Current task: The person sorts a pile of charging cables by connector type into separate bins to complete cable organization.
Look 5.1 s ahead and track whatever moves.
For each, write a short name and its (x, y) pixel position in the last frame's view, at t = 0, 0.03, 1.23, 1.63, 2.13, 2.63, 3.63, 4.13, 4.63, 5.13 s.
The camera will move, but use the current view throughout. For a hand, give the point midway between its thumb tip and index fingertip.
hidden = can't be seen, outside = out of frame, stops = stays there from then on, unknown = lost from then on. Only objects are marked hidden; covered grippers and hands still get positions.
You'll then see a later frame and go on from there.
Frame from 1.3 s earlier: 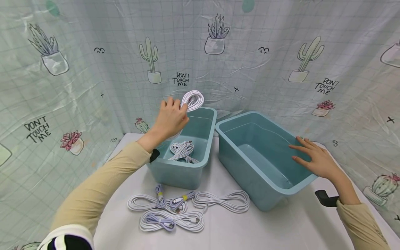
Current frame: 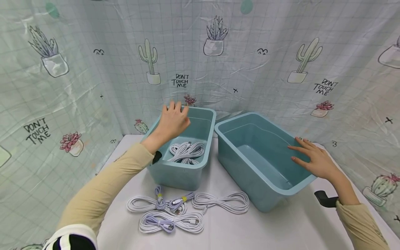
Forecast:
coiled white cable: (221, 202) (221, 202) (221, 202) (221, 202) (221, 202) (221, 202) (221, 202) (230, 202) stops
left hand: (185, 113) (185, 114) (196, 151) (207, 170) (218, 188) (228, 207) (224, 204) (221, 201) stops

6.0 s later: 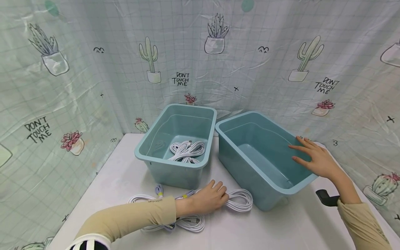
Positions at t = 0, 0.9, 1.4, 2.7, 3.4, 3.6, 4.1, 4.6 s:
coiled white cable: (231, 199) (232, 190) (234, 184) (202, 145) (187, 120) (185, 116) (185, 108) (190, 111)
left hand: (222, 200) (221, 193) (221, 187) (190, 148) (174, 126) (171, 120) (173, 112) (178, 114)

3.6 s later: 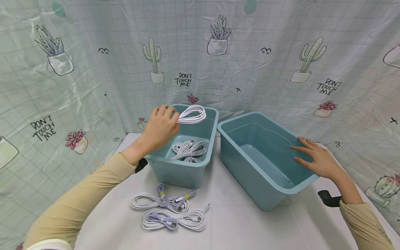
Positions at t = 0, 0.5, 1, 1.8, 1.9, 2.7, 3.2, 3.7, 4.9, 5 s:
coiled white cable: (188, 116) (188, 108) (192, 111) (186, 147) stops
left hand: (174, 120) (175, 112) (180, 114) (183, 116) (182, 115) (178, 124) (174, 135) (171, 156) (181, 199) (182, 201)

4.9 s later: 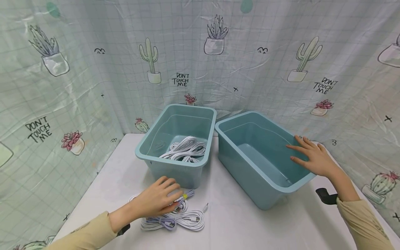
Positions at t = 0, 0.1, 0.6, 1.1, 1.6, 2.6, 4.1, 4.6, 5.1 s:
coiled white cable: (176, 220) (176, 220) (176, 220) (176, 220) (184, 220) (187, 215) (195, 201) (192, 188) (184, 154)
left hand: (179, 200) (180, 202) (181, 216) (183, 220) (186, 221) (187, 214) (192, 201) (186, 188) (183, 153)

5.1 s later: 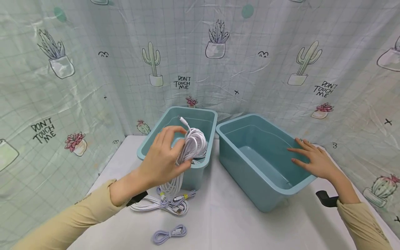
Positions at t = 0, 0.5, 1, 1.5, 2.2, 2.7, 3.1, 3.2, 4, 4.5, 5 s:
coiled white cable: (186, 155) (186, 127) (185, 117) (185, 122) (181, 150) stops
left hand: (185, 155) (186, 125) (186, 111) (187, 112) (183, 117) (181, 121) (176, 133) (176, 136) (172, 173) (167, 200) (157, 206)

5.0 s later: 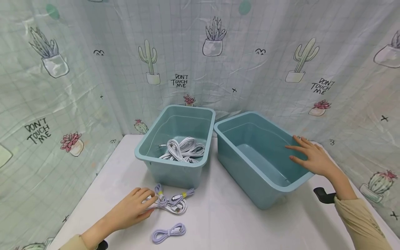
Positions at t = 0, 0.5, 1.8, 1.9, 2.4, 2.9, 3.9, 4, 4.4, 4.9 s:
coiled white cable: (161, 204) (161, 204) (157, 204) (158, 204) (158, 204) (158, 200) hidden hidden hidden (166, 160)
purple cable with yellow band: (160, 194) (160, 194) (160, 194) (160, 194) (160, 194) (169, 190) stops
purple cable with yellow band: (184, 195) (184, 195) (184, 195) (184, 195) (184, 195) (186, 196) (202, 209) stops
left hand: (155, 205) (146, 201) (144, 206) (144, 206) (143, 206) (144, 203) (142, 193) (142, 192) (140, 181) (138, 165)

